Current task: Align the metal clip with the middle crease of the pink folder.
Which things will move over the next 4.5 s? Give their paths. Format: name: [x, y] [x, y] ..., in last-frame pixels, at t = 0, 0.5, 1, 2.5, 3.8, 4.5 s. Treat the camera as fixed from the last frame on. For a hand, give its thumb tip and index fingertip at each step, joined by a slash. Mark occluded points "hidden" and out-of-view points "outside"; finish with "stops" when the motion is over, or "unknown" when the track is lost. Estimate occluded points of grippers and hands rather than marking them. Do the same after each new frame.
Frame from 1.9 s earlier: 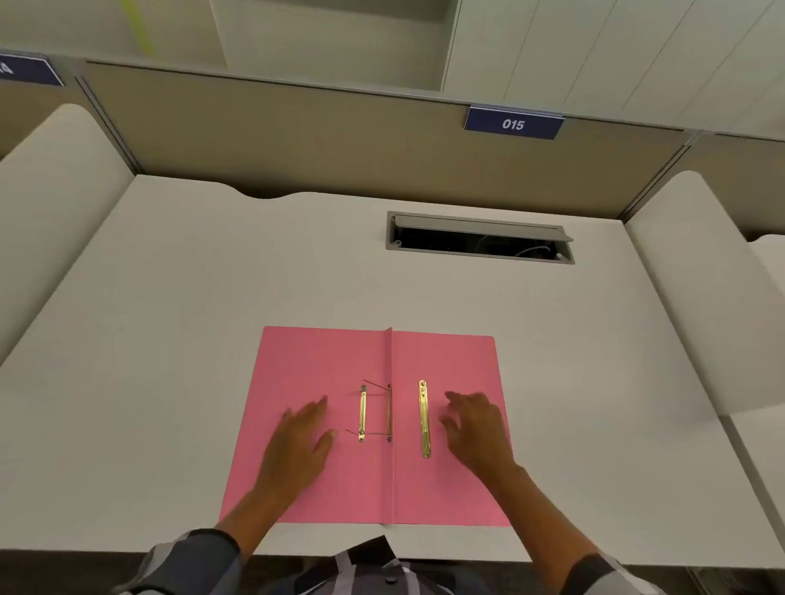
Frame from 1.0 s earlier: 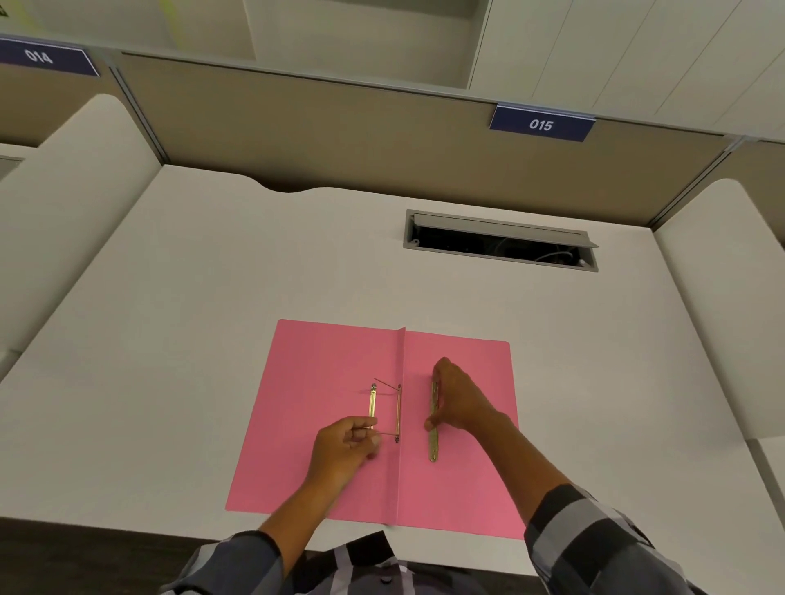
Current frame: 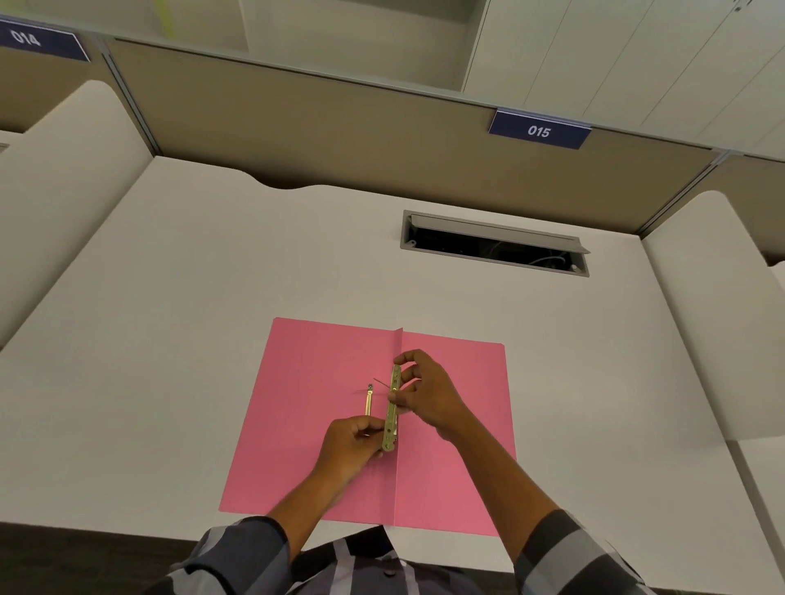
left hand: [386, 440]/[391, 429] [383, 443]/[390, 431] [376, 393]/[381, 377] [379, 397]/[390, 385] [383, 397]/[393, 385] [387, 393]/[389, 384]

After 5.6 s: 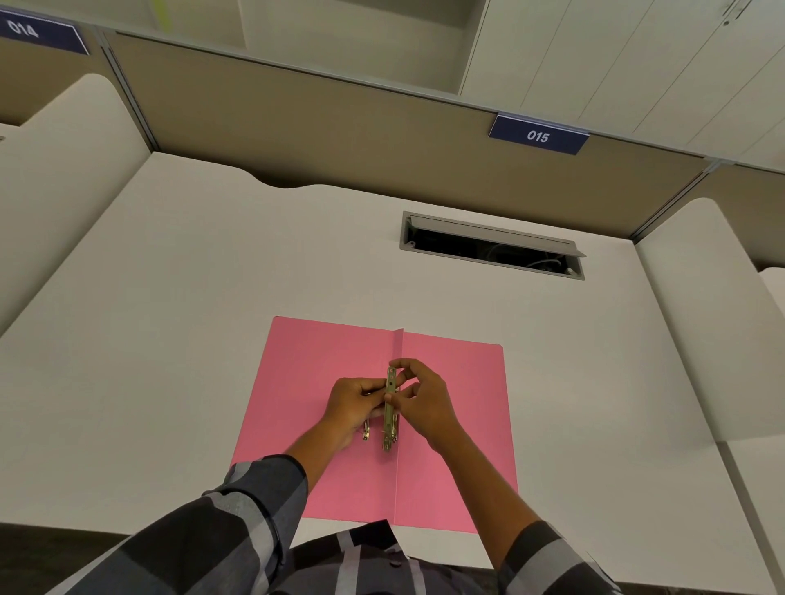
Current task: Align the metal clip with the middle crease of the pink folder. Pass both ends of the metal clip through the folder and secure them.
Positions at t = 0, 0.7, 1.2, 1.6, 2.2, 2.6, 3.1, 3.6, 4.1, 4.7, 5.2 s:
gold metal clip bar: [390, 409] [390, 410] [390, 413] [389, 413] [391, 414] [396, 418] [397, 419] stops
left hand: [388, 395]/[391, 385] [388, 393]/[391, 383] [388, 394]/[391, 383] [388, 399]/[392, 388] [387, 399]/[391, 387] [366, 418]/[376, 403] [399, 466]/[402, 425] [404, 472]/[407, 424] [403, 475]/[406, 420] stops
right hand: [393, 400]/[392, 367] [393, 400]/[392, 369] [393, 402]/[394, 371] [392, 404]/[393, 371] [389, 404]/[394, 373] [394, 406]/[393, 379] [395, 406]/[399, 374] [403, 400]/[396, 381] [417, 391]/[412, 389] [413, 387]/[406, 385] [410, 382]/[401, 382]

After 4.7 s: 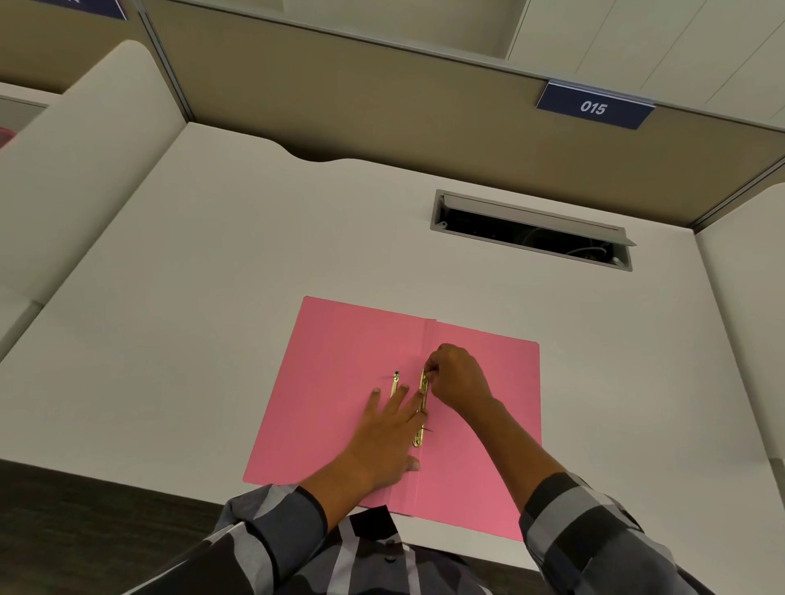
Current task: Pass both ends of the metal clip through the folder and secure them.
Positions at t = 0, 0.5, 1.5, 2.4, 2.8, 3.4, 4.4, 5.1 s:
left hand: [418, 462]/[424, 408] [417, 462]/[422, 406] [416, 462]/[423, 408] [403, 467]/[424, 408] [401, 467]/[423, 407] [401, 465]/[423, 409] [400, 468]/[424, 407] [302, 377]/[284, 363]
right hand: [435, 375]/[428, 372] [432, 369]/[422, 368] [427, 371]/[422, 365] [428, 438]/[427, 432] [421, 445]/[419, 448] [418, 449]/[409, 467] [416, 454]/[417, 445] [418, 456]/[418, 437]

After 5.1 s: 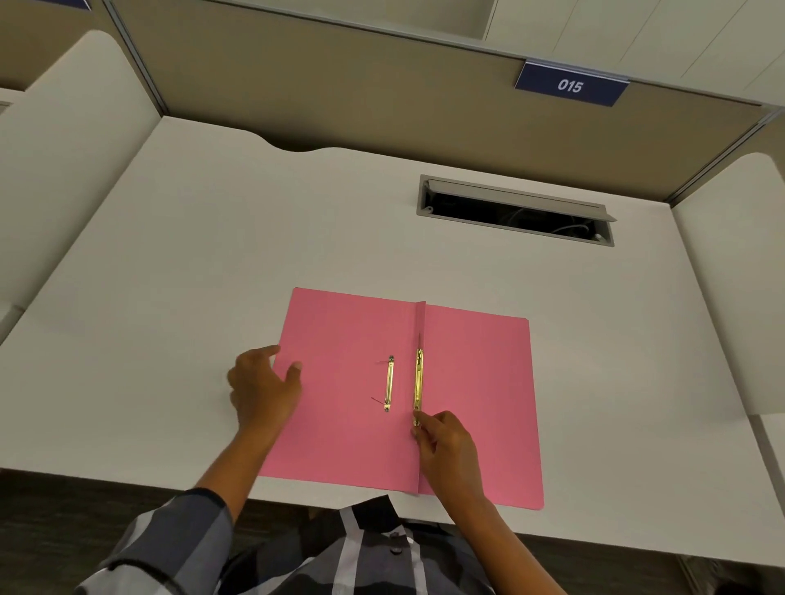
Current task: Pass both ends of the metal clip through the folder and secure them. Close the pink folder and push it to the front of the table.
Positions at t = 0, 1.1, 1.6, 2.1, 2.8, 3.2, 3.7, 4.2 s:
pink folder: [406, 391] [412, 392] [449, 400] [475, 399] [471, 400] [469, 398] [472, 400] [466, 376]
left hand: [297, 365]/[277, 352] [293, 333]/[301, 334] [418, 335]/[414, 325] [441, 345]/[436, 343] [416, 401]/[401, 393] [425, 407]/[417, 398] [425, 411]/[420, 397] [411, 387]/[419, 368]
right hand: [416, 434]/[416, 416] [418, 431]/[419, 412] [477, 414]/[469, 411] [550, 400]/[505, 403] [548, 429]/[544, 422] [532, 443]/[538, 427] [547, 442]/[553, 427] [543, 427]/[554, 406]

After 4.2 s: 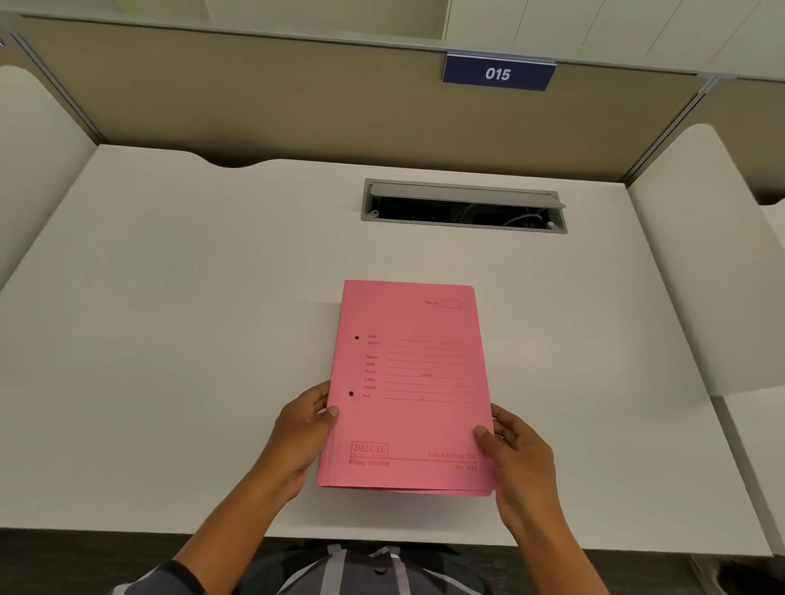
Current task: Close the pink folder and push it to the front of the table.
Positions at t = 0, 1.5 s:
pink folder: [408, 383] [265, 201]
left hand: [339, 402]/[346, 382] [215, 220]/[227, 210]
right hand: [480, 431]/[490, 408] [295, 224]/[309, 216]

